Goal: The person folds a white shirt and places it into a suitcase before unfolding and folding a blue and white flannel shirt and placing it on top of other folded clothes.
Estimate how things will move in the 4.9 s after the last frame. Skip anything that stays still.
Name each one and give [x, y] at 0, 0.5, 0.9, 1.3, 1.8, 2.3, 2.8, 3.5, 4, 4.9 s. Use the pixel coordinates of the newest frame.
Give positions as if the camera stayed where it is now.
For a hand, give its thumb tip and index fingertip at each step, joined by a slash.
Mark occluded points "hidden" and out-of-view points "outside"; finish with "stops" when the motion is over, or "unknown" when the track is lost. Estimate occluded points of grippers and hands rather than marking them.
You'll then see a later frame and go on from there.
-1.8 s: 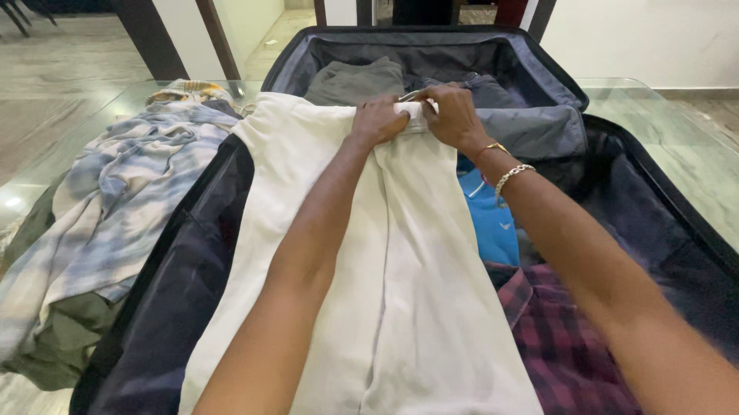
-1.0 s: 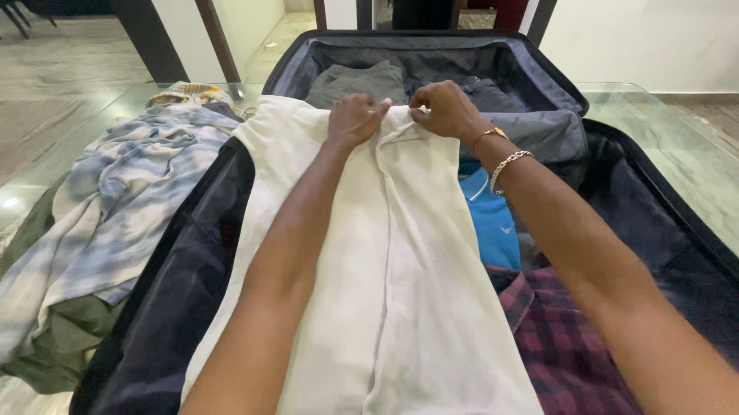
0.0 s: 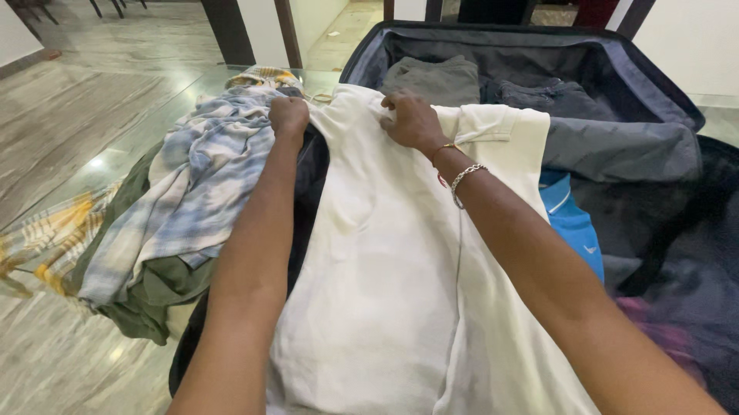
white polo shirt: [410, 259] [409, 258] [427, 262] [431, 258] [446, 259] [455, 263] [459, 262] [488, 276] [497, 282] [486, 286]
left hand: [293, 100]/[292, 108] [420, 64]/[423, 59] [435, 155]/[426, 115] [380, 198]/[379, 168] [385, 209]/[385, 178] [405, 244]/[405, 201] [412, 209]/[409, 204] [446, 308]/[458, 247] [452, 382]/[500, 311] outside/[492, 363]
right hand: [383, 121]/[385, 105] [434, 39]/[395, 62] [450, 63]/[441, 89] [432, 88]/[433, 76] [507, 61]/[493, 71] [499, 88]/[506, 86] [525, 95]/[542, 73] [475, 218]/[455, 209] [492, 245]/[474, 231] [505, 314]/[490, 303]

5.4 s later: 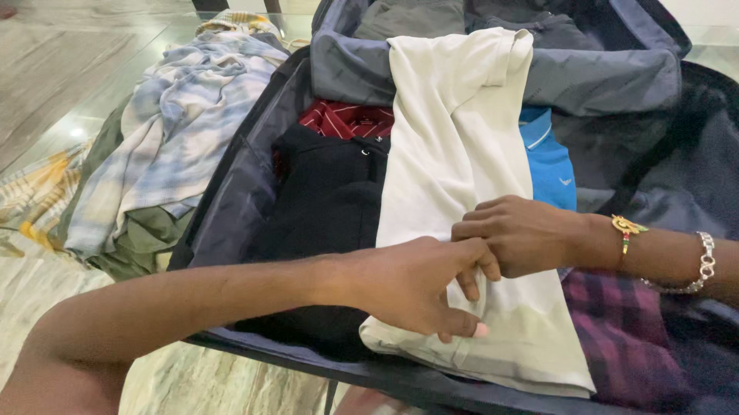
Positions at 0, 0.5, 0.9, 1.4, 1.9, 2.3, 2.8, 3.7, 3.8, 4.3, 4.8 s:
white polo shirt: [456, 202] [465, 201] [464, 202] [460, 202] [461, 229] [460, 191] [455, 180] stops
left hand: [473, 334]/[482, 284] [375, 343]/[406, 288] [341, 355]/[357, 334] [391, 290]/[366, 271] [427, 232]/[422, 203] [434, 87]/[430, 83] [410, 16]/[401, 14] [450, 17]/[446, 9] [471, 18]/[465, 12] [502, 70]/[498, 52] [543, 8]/[527, 14]
right hand: [485, 271]/[468, 255] [478, 310]/[467, 297] [476, 312]/[472, 288] [482, 359]/[466, 341] [454, 223]/[451, 215] [466, 79]/[472, 73] [487, 19]/[511, 20] outside/[544, 9] outside/[530, 27] [528, 8]/[542, 28] outside/[513, 14]

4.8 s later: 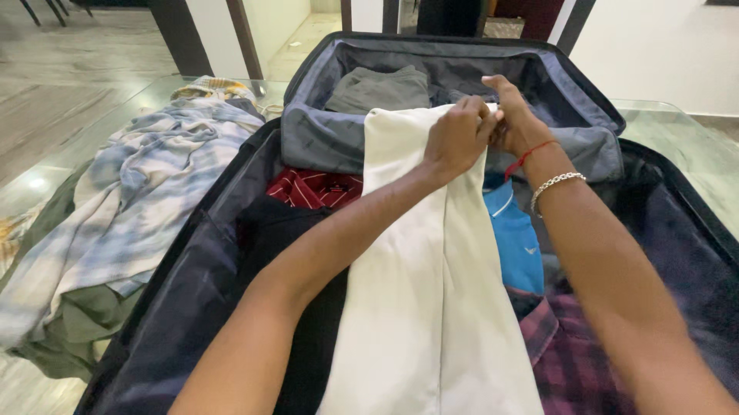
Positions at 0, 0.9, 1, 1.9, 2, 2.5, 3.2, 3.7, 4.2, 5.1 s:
white polo shirt: [427, 259] [422, 243] [424, 236] [431, 259] [429, 258] [424, 258] [424, 256] [429, 263] [437, 290] [439, 235]
left hand: [498, 111]/[484, 113] [385, 90]/[377, 90] [381, 82]/[379, 74] [404, 56]/[419, 91] [396, 55]/[403, 88] [405, 94]/[402, 68] [421, 116]/[411, 105] [382, 182]/[399, 149] [345, 312]/[402, 302] [390, 241]/[405, 236]
right hand: [486, 86]/[473, 107] [460, 82]/[466, 58] [460, 74]/[470, 42] [422, 73]/[443, 81] [409, 63]/[419, 74] [419, 144]/[421, 124] [438, 138]/[430, 109] [485, 230]/[456, 198] [529, 380]/[477, 339] [487, 256]/[465, 262]

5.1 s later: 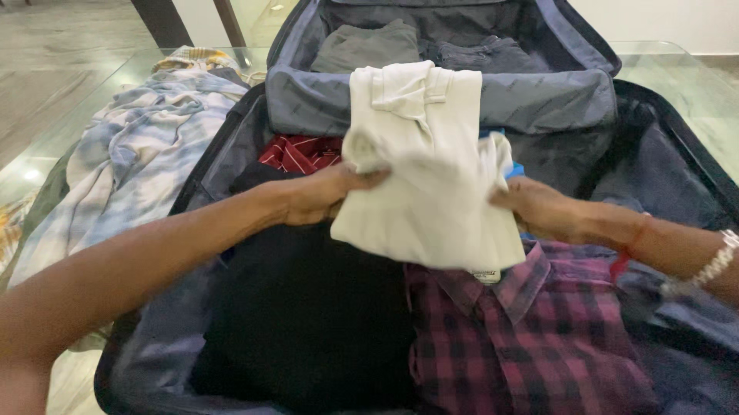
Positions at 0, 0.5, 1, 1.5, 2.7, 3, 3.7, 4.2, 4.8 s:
white polo shirt: [425, 179] [421, 154] [420, 158] [424, 150] [428, 142] [448, 96] [471, 242] [486, 267] [480, 264]
left hand: [377, 187]/[392, 183] [373, 166]/[381, 151] [371, 153]/[355, 167] [358, 115]/[354, 117] [381, 109]/[374, 72] [378, 51]/[382, 39] [401, 249]/[388, 214] [408, 286]/[426, 286] [378, 291]/[407, 260]
right hand: [472, 195]/[453, 204] [478, 161]/[465, 153] [478, 156]/[481, 169] [485, 114]/[482, 97] [484, 82]/[467, 87] [518, 19]/[500, 36] [534, 240]/[533, 233] [543, 271]/[550, 252] [577, 293]/[544, 256]

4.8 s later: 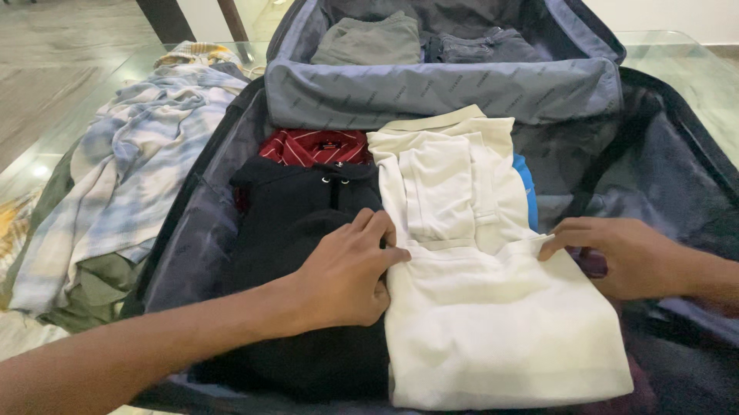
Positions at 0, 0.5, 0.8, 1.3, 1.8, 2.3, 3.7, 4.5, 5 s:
white polo shirt: [479, 259] [474, 260] [467, 251] [444, 173] [456, 180] [484, 182] [471, 207] [477, 192] [463, 175]
left hand: [377, 286]/[405, 256] [398, 285]/[409, 268] [380, 245]/[401, 234] [394, 183]/[393, 198] [404, 182]/[403, 181] [408, 190]/[416, 192] [388, 171]/[369, 144] [487, 282]/[484, 241] [491, 231]/[492, 198]
right hand: [576, 288]/[544, 252] [562, 299]/[525, 263] [536, 245]/[521, 227] [515, 178]/[514, 185] [539, 181]/[535, 193] [557, 164]/[545, 173] [524, 181]/[525, 143] [534, 204]/[543, 212] [565, 149]/[565, 144]

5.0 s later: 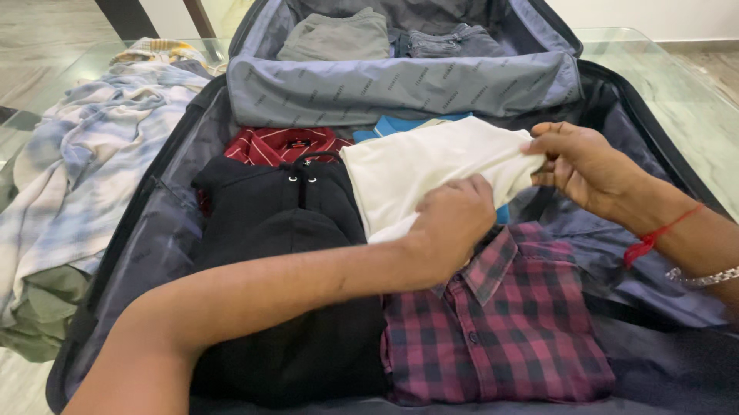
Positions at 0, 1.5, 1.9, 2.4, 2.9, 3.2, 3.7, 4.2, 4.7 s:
white polo shirt: [433, 171] [491, 186] [471, 144] [464, 218] stops
left hand: [462, 226]/[461, 193] [419, 188]/[390, 189] [400, 176]/[374, 149] [394, 238]/[375, 217] [404, 157]/[397, 144] [406, 163]/[401, 129] [427, 177]/[434, 162] [365, 158]/[350, 161] [393, 207]/[351, 214]
right hand: [531, 141]/[531, 136] [530, 167]/[523, 153] [518, 136]/[523, 83] [510, 198]/[517, 160] [473, 161]/[457, 131] [472, 161]/[460, 143] [475, 170]/[477, 162] [523, 162]/[526, 169] [497, 195]/[495, 207]

